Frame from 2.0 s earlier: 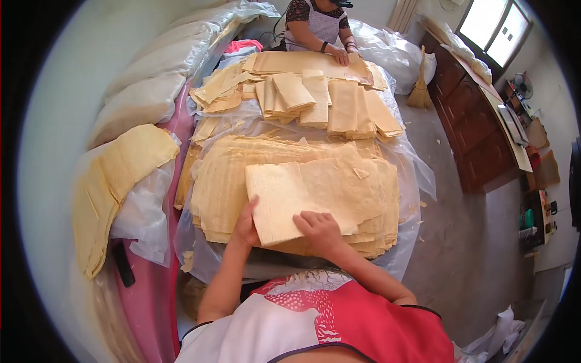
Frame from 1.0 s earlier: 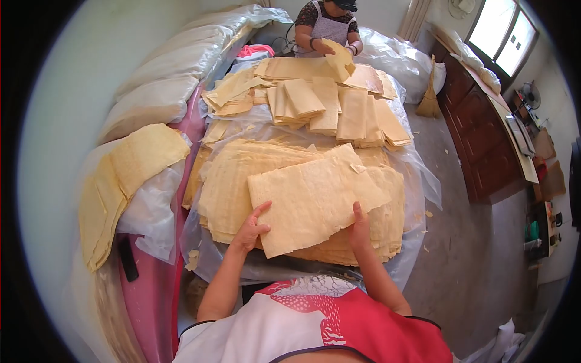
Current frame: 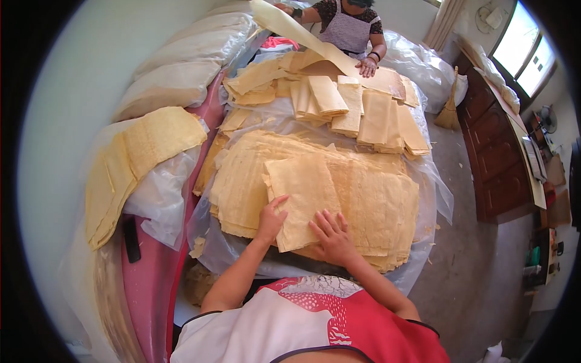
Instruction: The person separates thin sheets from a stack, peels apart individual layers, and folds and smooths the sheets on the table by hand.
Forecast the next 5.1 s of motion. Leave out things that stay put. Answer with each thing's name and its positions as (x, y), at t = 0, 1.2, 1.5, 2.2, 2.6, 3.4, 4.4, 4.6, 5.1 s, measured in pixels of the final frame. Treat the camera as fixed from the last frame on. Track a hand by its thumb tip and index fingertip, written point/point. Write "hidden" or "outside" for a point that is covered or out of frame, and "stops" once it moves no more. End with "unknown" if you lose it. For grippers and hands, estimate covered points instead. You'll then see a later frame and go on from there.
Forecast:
folded tan sheet: (303, 200) (316, 198) (313, 182) (367, 111) stops
large thin tan sheet: hidden hidden hidden (315, 193) (315, 193) (315, 193) (324, 154) (313, 170) (319, 186)
left hand: (287, 213)/(286, 196) (311, 186)/(305, 162) (281, 171)/(274, 155) (278, 181)/(275, 164) (256, 187)/(250, 173) (305, 240)/(311, 213) (237, 189)/(245, 177) (235, 195)/(242, 181) (346, 223)/(357, 208)
right hand: (320, 240)/(312, 224) (321, 229)/(329, 207) (342, 209)/(343, 203) (354, 154)/(356, 140) (329, 219)/(330, 199) (334, 248)/(337, 227) (390, 153)/(386, 144) (375, 187)/(380, 176) (353, 235)/(356, 218)

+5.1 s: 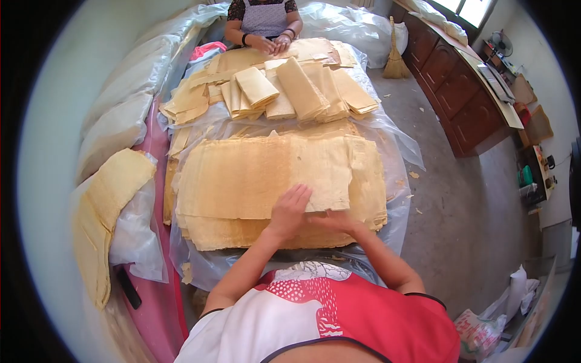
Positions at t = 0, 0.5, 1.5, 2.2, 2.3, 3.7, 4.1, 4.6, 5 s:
large thin tan sheet: (271, 177) (268, 179) (260, 185) (259, 182) (259, 182) (271, 178) (272, 178) (267, 175) (262, 178)
small yellowish sheet piece: hidden hidden (89, 240) (80, 249) (83, 250) (263, 189) (263, 189) (263, 189) (255, 192)
left hand: (303, 205)/(308, 187) (288, 215)/(296, 199) (327, 195)/(320, 171) (104, 211)/(89, 208) (96, 232)/(80, 233) (307, 230)/(306, 202) (275, 211)/(270, 184) (274, 205)/(269, 179) (249, 189)/(241, 177)
right hand: (315, 215)/(314, 197) (343, 180)/(340, 176) (392, 189)/(396, 180) (347, 196)/(350, 197) (357, 194)/(360, 194) (363, 213)/(358, 201) (331, 211)/(330, 211) (303, 206)/(306, 182) (288, 212)/(276, 198)

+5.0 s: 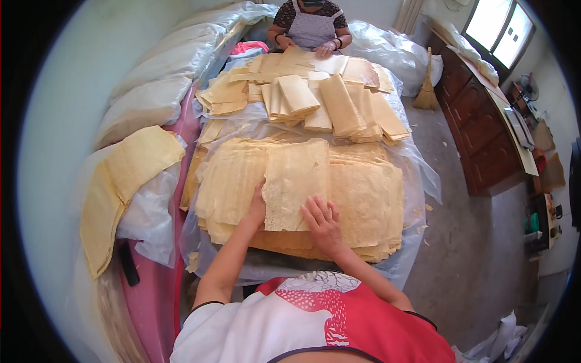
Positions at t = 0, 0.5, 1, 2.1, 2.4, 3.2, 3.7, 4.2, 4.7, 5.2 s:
large thin tan sheet: (289, 184) (284, 183) (285, 187) (275, 189) (284, 204) (309, 200) (313, 204) (306, 206) (310, 198) (309, 197)
small yellowish sheet piece: (284, 197) (274, 198) (275, 202) (265, 205) (279, 217) hidden hidden hidden hidden hidden
left hand: (279, 193)/(272, 180) (295, 195)/(300, 176) (303, 198)/(302, 179) (229, 197)/(225, 192) (241, 240)/(247, 231) (311, 234)/(317, 214) (273, 220)/(282, 202) (274, 207)/(274, 198) (319, 215)/(323, 191) (290, 214)/(295, 194)
right hand: (315, 222)/(306, 207) (308, 226)/(301, 211) (312, 191)/(316, 171) (296, 208)/(294, 187) (291, 253)/(287, 227) (326, 238)/(334, 226) (322, 253)/(323, 229) (345, 222)/(343, 216) (347, 207)/(360, 195) (329, 219)/(331, 196)

